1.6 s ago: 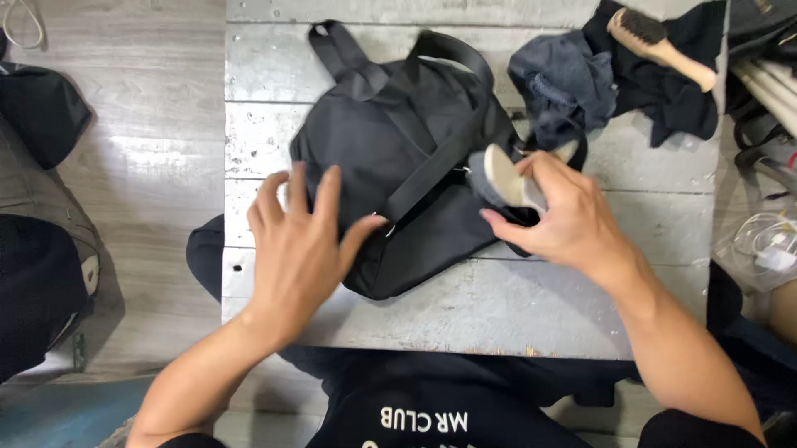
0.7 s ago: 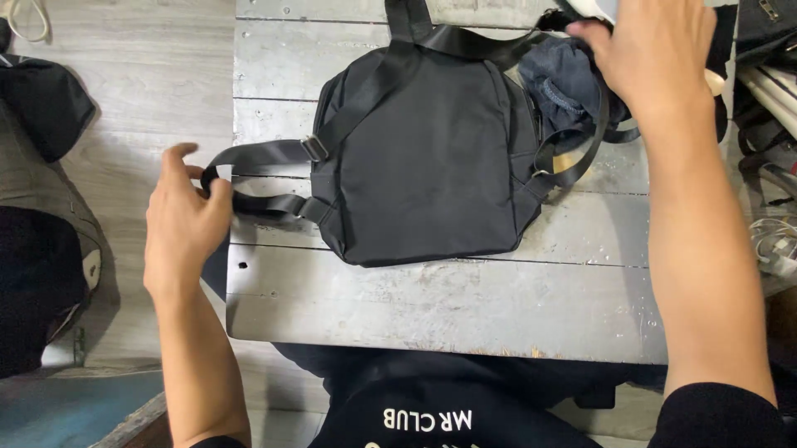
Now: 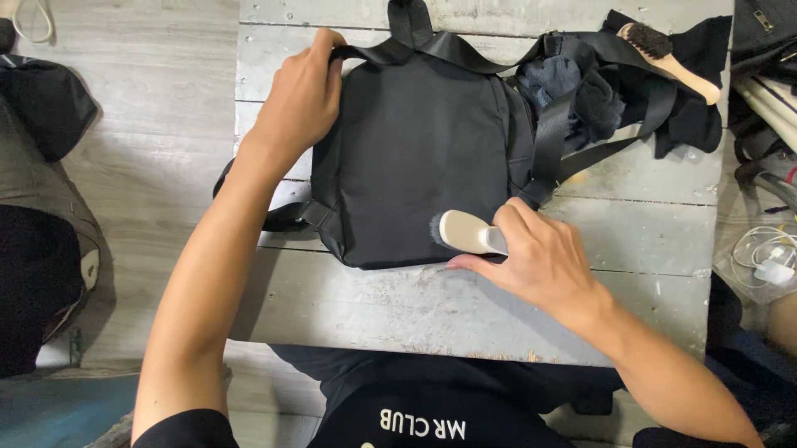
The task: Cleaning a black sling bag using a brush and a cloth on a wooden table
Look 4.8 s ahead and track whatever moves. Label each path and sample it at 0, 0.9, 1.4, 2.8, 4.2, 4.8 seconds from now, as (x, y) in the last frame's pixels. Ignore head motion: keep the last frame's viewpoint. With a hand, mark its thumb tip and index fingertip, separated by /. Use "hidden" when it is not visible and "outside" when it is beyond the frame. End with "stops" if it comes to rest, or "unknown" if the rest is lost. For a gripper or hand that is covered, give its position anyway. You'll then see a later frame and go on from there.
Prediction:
black sling bag: (423, 159) (456, 209) stops
white and gray plastic brush: (483, 236) (491, 159) (405, 223) (467, 204) (502, 225) (482, 302)
left hand: (335, 62)/(336, 54) (392, 127)/(391, 106) (389, 124)/(374, 137) (389, 125)/(370, 142) stops
right hand: (451, 265)/(514, 238) (485, 195)/(476, 150) (424, 223)/(409, 189) (472, 230)/(458, 195) (508, 255)/(493, 218) (499, 312)/(483, 272)

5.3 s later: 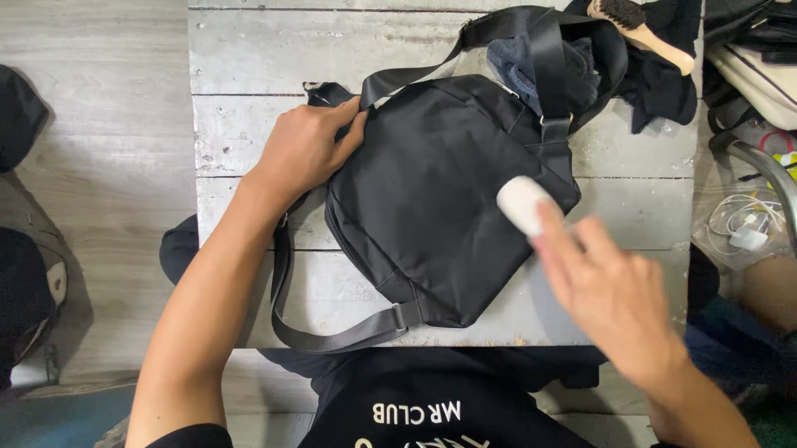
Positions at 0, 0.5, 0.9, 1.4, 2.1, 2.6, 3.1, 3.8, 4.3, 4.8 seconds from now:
white and gray plastic brush: (542, 224) (522, 222) (477, 232) (419, 282) (393, 240) (399, 200) (458, 130) (539, 155) (572, 185) (511, 187)
left hand: (361, 119)/(350, 123) (374, 123)/(376, 77) (424, 170)/(449, 133) (425, 170)/(448, 134) (370, 122)/(407, 95) (306, 106)/(384, 71) (369, 139)/(393, 76) (411, 154)/(427, 112) stops
right hand: (534, 255)/(529, 216) (522, 242)/(519, 203) (473, 271)/(458, 229) (432, 292)/(401, 271) (414, 250)/(379, 231) (407, 215)/(383, 179) (454, 157)/(450, 116) (535, 168)/(542, 129) (566, 199)/(565, 158) (520, 223)/(507, 180)

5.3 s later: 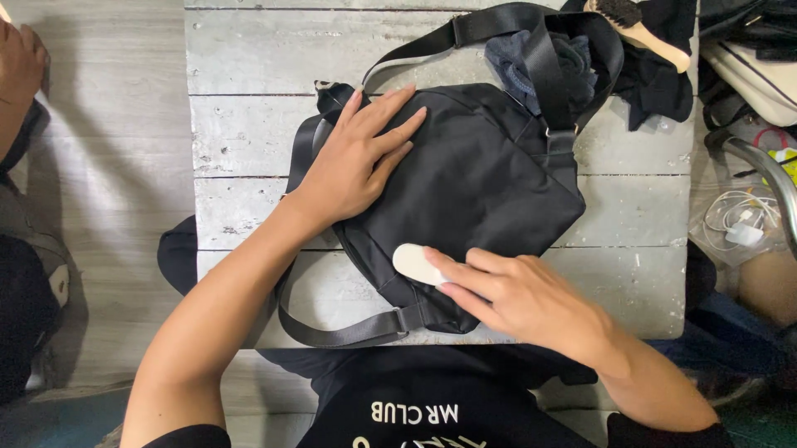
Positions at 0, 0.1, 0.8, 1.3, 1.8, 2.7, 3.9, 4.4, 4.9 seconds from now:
white and gray plastic brush: (438, 271) (479, 221) (495, 252) (540, 240) (505, 255) (406, 188) (397, 168) (393, 214) (434, 260)
left hand: (405, 144)/(429, 110) (406, 145)/(429, 111) (406, 142)/(425, 109) (405, 141)/(425, 107) (392, 135)/(422, 105) (366, 118)/(396, 83) (311, 72)/(376, 61) (322, 81)/(387, 71) (401, 137)/(408, 95)
right hand: (454, 279)/(432, 237) (483, 245)/(469, 203) (506, 269)/(486, 229) (549, 265)/(541, 219) (516, 274)/(498, 234) (420, 202)/(401, 160) (397, 194)/(384, 150) (402, 227)/(388, 182) (448, 265)/(413, 233)

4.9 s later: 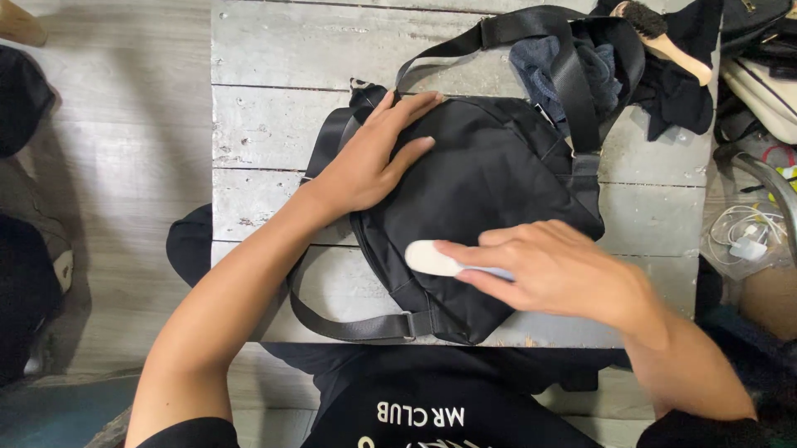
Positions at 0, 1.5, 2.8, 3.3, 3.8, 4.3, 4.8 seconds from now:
black sling bag: (470, 214) (452, 193) stops
white and gray plastic brush: (455, 261) (526, 263) (466, 224) (387, 65) (381, 55) (375, 56) (392, 68)
blue-gray cloth: (565, 77) (565, 77) (565, 77) (565, 83) (723, 85) (395, 204) (423, 147)
left hand: (429, 138)/(437, 97) (437, 166)/(434, 89) (456, 226)/(468, 187) (379, 102)/(346, 108) (406, 119)/(349, 105) (399, 112)/(347, 105) (387, 117)/(357, 105)
right hand: (469, 268)/(435, 234) (534, 278)/(510, 243) (486, 234)/(484, 203) (571, 125)/(579, 73) outside (413, 234)/(408, 168) (410, 153)/(412, 153)

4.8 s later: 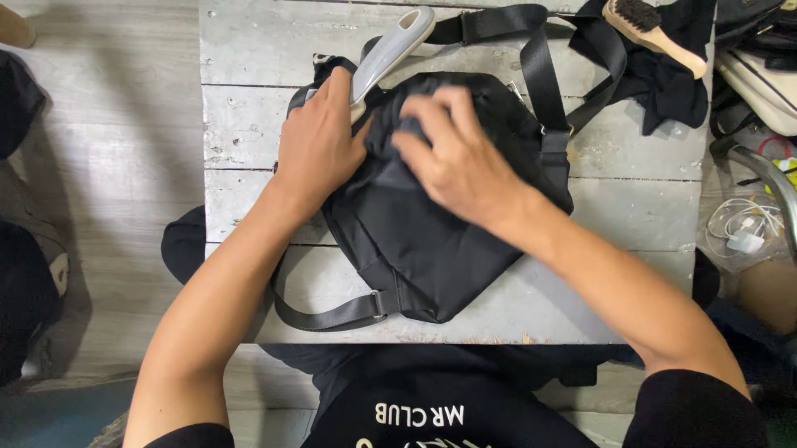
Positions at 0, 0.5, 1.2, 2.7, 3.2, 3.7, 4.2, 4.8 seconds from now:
black sling bag: (443, 193) (444, 191) (448, 193) (451, 192) (454, 197) (450, 197) (430, 139) (421, 145)
white and gray plastic brush: (381, 62) (386, 64) (396, 69) (393, 66) (512, 202) (656, 121) (720, 119) (677, 117)
blue-gray cloth: (413, 143) (424, 263) (436, 260) (539, 301) (647, 180) stops
left hand: (377, 113)/(346, 101) (391, 107)/(349, 101) (393, 113)/(356, 107) (401, 118)/(351, 108) (489, 218)/(457, 193) (511, 291)/(502, 212) (431, 213)/(434, 175) (314, 171)/(331, 183)
right hand: (400, 149)/(402, 150) (442, 266)/(432, 267) (455, 255)/(445, 260) (584, 299)/(579, 290) (557, 211)/(594, 155) (656, 146)/(674, 131) (698, 140)/(705, 139) (665, 139)/(673, 137)

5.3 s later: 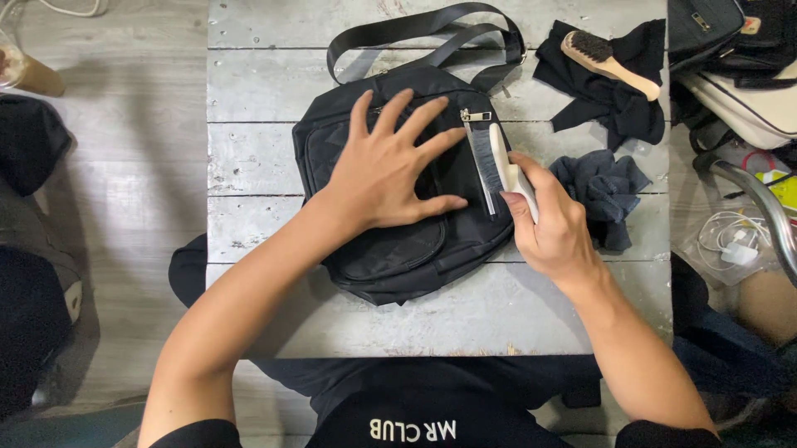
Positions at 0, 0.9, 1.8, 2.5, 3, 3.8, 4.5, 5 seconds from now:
black sling bag: (405, 184) (384, 183) (378, 185) (385, 186) (393, 181) (410, 170) (412, 183) (412, 183)
white and gray plastic brush: (506, 177) (490, 147) (459, 247) (479, 222) (509, 148) (439, 253) (414, 178) (388, 215)
left hand: (460, 198)/(455, 127) (423, 224)/(442, 122) (394, 161)/(401, 88) (413, 176)/(405, 138) (436, 182)/(389, 124) (411, 154)/(387, 137) (378, 132)/(381, 145) (347, 97)/(377, 133)
right hand: (511, 194)/(526, 157) (506, 188)/(488, 158) (485, 252)/(451, 227) (509, 249)/(489, 212) (508, 184)/(525, 142) (463, 265)/(443, 233) (422, 212)/(412, 185) (412, 235)/(390, 207)

